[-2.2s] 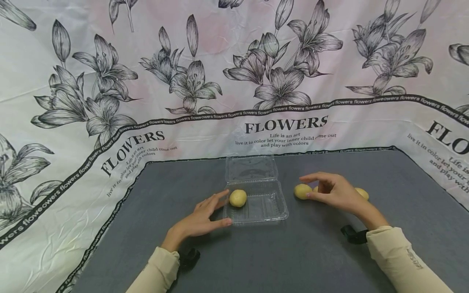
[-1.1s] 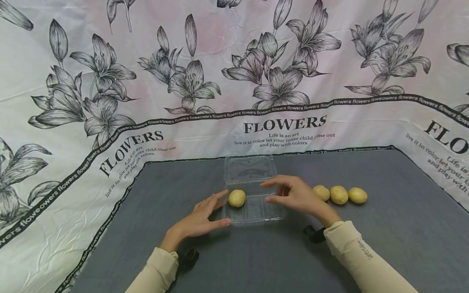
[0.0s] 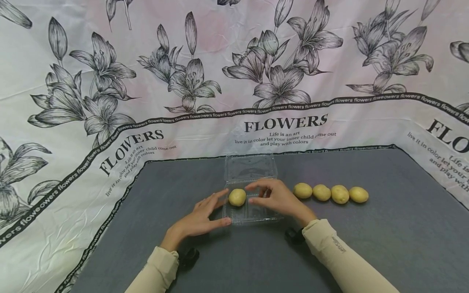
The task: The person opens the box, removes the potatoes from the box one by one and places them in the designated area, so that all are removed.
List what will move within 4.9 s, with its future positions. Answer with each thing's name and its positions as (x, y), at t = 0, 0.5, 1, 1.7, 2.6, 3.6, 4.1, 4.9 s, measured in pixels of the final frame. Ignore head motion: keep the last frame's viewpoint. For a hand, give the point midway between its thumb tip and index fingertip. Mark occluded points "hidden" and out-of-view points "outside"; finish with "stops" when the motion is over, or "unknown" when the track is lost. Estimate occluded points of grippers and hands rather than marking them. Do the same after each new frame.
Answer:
yellow potato: (237, 197) (237, 197) (237, 197) (237, 200) (238, 205) (238, 207) (238, 204) (243, 202)
right hand: (252, 195) (245, 194) (241, 193) (240, 197) (240, 202) (239, 205) (238, 203) (244, 200)

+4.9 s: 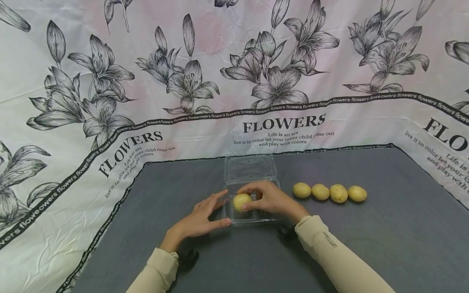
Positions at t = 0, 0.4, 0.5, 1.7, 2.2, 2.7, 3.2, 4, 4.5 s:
yellow potato: (243, 203) (246, 201) (249, 201) (262, 195) (269, 193) (275, 192) (281, 192) (293, 194) (301, 194)
right hand: (243, 200) (247, 199) (249, 199) (264, 194) (271, 191) (276, 191) (283, 191) (295, 192) (302, 193)

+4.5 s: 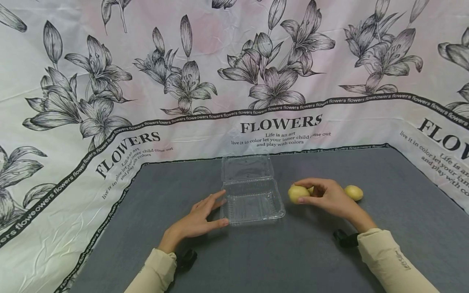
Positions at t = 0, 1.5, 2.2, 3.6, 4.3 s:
yellow potato: (298, 194) (304, 204) stops
right hand: (299, 193) (304, 201) (303, 203) (305, 198) (305, 197)

